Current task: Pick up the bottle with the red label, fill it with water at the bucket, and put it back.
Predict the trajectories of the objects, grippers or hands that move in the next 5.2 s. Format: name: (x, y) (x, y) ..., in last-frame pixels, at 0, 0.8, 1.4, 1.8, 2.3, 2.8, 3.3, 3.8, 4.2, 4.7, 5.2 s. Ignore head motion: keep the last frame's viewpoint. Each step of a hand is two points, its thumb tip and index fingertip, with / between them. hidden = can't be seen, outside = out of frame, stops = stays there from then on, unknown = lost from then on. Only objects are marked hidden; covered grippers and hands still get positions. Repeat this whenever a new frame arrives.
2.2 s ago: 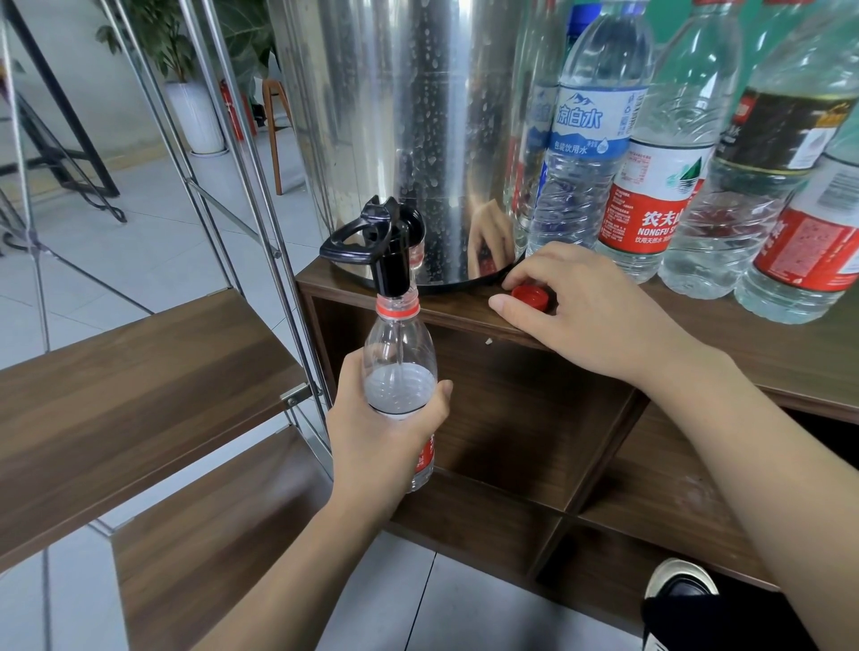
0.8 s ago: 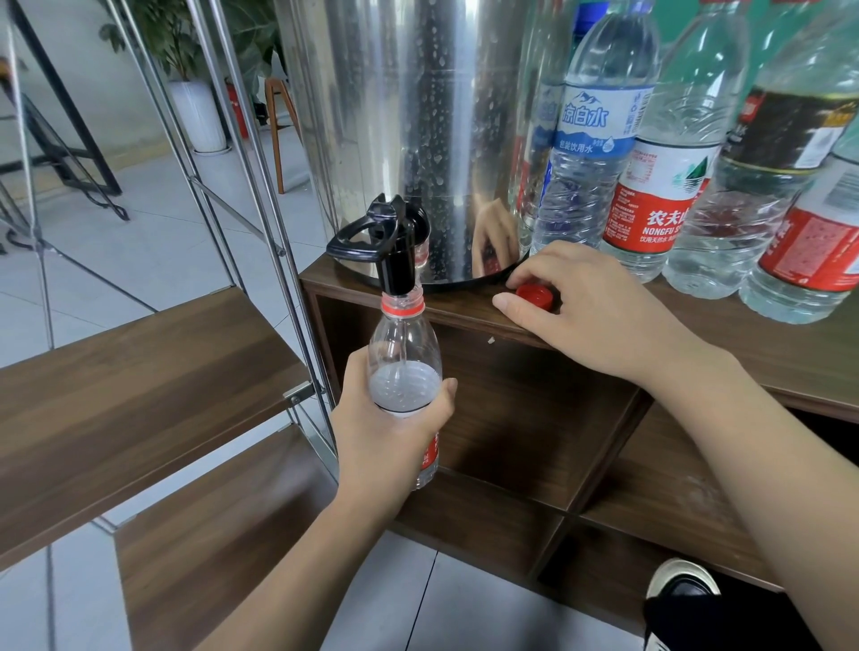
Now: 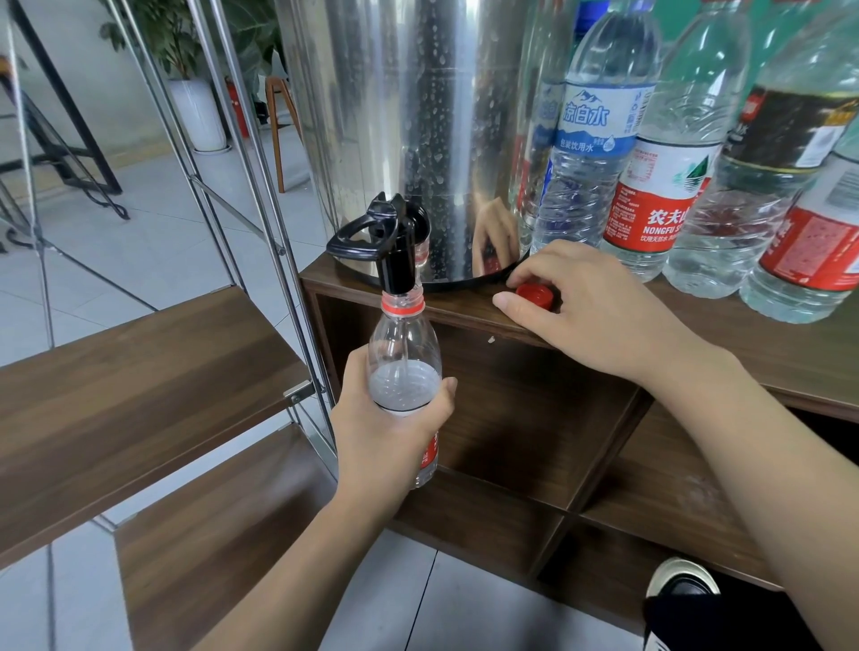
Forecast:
right hand: (499, 295)/(509, 289) (500, 293)/(508, 289) (507, 293)/(514, 279) (509, 299)/(545, 294) (507, 301)/(532, 296) (502, 298)/(520, 289) stops

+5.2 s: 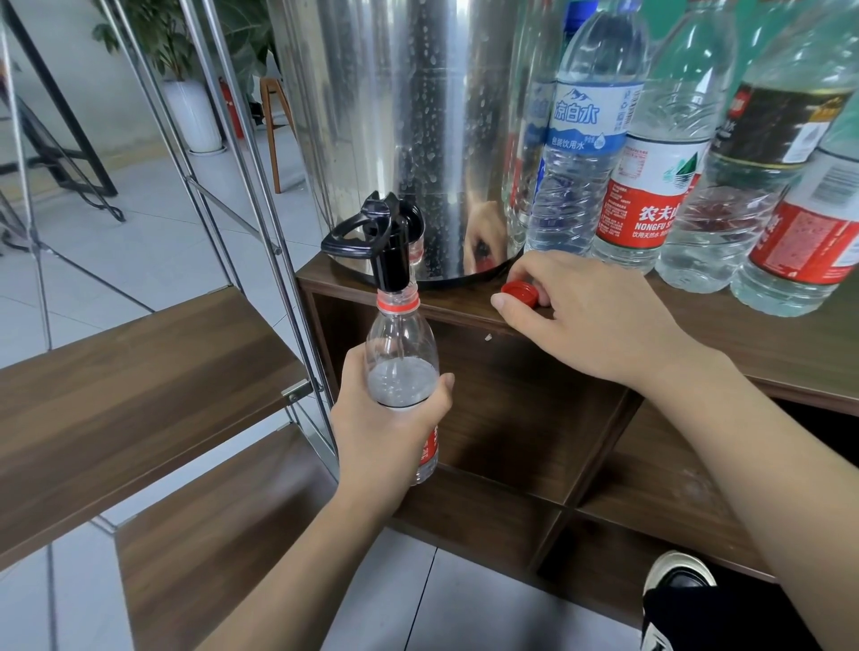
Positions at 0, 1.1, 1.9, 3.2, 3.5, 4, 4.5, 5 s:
right hand: (499, 295)/(515, 285) (500, 294)/(515, 285) (500, 294)/(516, 286) (499, 294)/(515, 288) (499, 295)/(515, 289) (497, 295)/(516, 281) (506, 268)/(519, 262) (426, 252)/(438, 214)

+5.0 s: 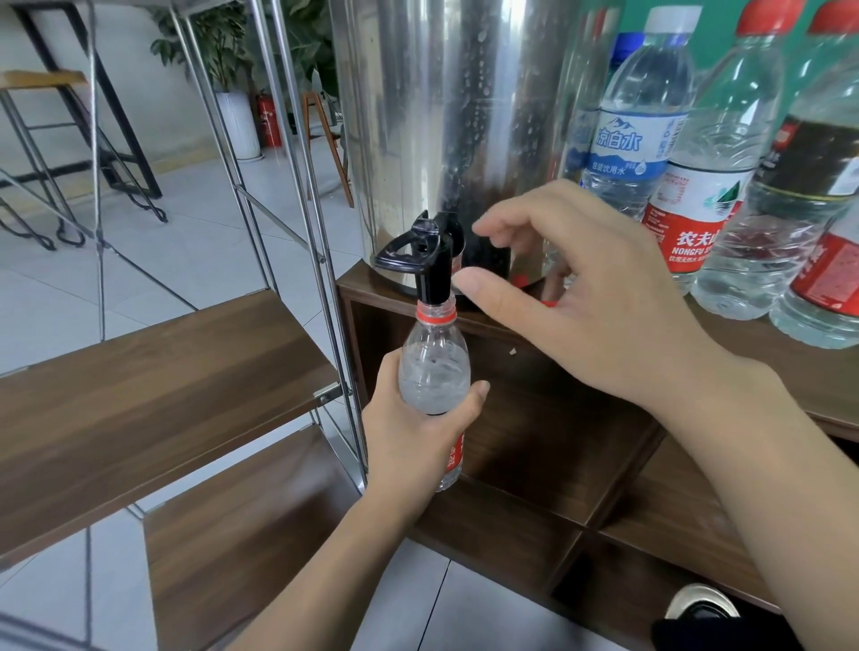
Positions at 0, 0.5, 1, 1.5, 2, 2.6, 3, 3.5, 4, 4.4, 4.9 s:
clear bottle with red label: (435, 395) (435, 396) (434, 393) (435, 393) (434, 393) (433, 393) (433, 393) (432, 394) (433, 404) (438, 424) (456, 443)
red bottle cap: (549, 305) (549, 305) (549, 305) (549, 305) (549, 305) (549, 305) (549, 305) (549, 305) (549, 305) (528, 313) (501, 356)
black tap lever: (407, 252) (410, 253) (409, 249) (408, 247) (408, 244) (411, 230) (414, 215) (429, 185) stops
left hand: (484, 388)/(434, 352) (486, 386)/(434, 348) (486, 385)/(433, 346) (485, 383)/(434, 345) (484, 382)/(431, 342) (483, 383)/(431, 342) (484, 382)/(430, 343) (481, 383)/(430, 343) (488, 398)/(436, 358) (498, 428)/(443, 374) (519, 459)/(467, 391)
right hand: (472, 270)/(484, 234) (414, 271)/(419, 238) (411, 261)/(424, 239) (413, 258)/(422, 238) (415, 250)/(429, 241) (419, 225)/(434, 230) (419, 201)/(439, 213) (449, 163)/(436, 192) (529, 287)/(548, 283) (506, 338)/(504, 299) (487, 392)/(469, 341)

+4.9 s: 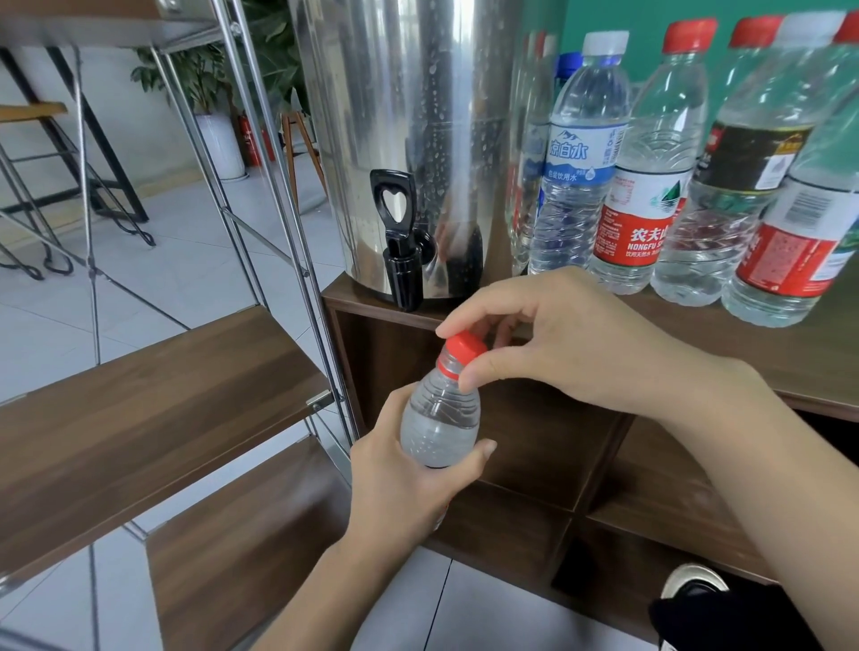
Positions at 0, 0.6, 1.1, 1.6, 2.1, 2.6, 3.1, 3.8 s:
clear bottle with red label: (438, 435) (456, 443) (507, 467) (669, 494) outside outside outside outside
red bottle cap: (464, 349) (496, 366) (560, 381) (719, 344) outside outside outside outside
left hand: (496, 446)/(445, 387) (504, 458)/(465, 393) (545, 475)/(505, 406) (697, 469)/(630, 396) outside outside (808, 343)/(751, 326) (804, 333)/(747, 315)
right hand: (458, 384)/(440, 339) (495, 386)/(463, 351) (531, 393)/(554, 375) (776, 375)/(775, 375) outside outside outside (838, 284)/(832, 274)

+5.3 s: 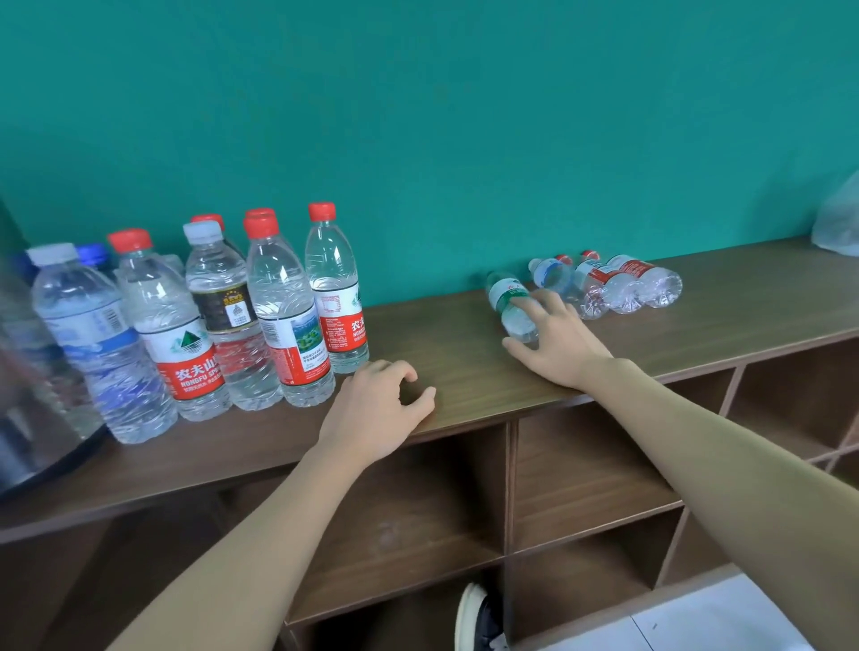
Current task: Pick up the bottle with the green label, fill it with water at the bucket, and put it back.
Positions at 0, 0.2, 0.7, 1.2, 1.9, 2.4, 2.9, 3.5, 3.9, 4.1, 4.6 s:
clear bottle with green label: (514, 303) (469, 331) (363, 379) (271, 468) (3, 601) outside outside outside outside outside outside
green bottle cap: (493, 278) (451, 298) (395, 334) (360, 383) (93, 489) (29, 516) (46, 510) (64, 497) (64, 497) (64, 497) hidden
left hand: (431, 384)/(413, 374) (412, 367)/(387, 343) (371, 409)/(350, 357) (246, 542)/(214, 456) (58, 595)/(5, 543) (22, 634)/outside (41, 645)/(17, 579) outside outside outside outside
right hand: (506, 342)/(514, 301) (469, 370)/(474, 325) (423, 381)/(434, 354) (320, 372)/(334, 404) (20, 493)/(85, 506) outside/(20, 528) (45, 540)/(18, 511) outside/(3, 454) outside outside outside

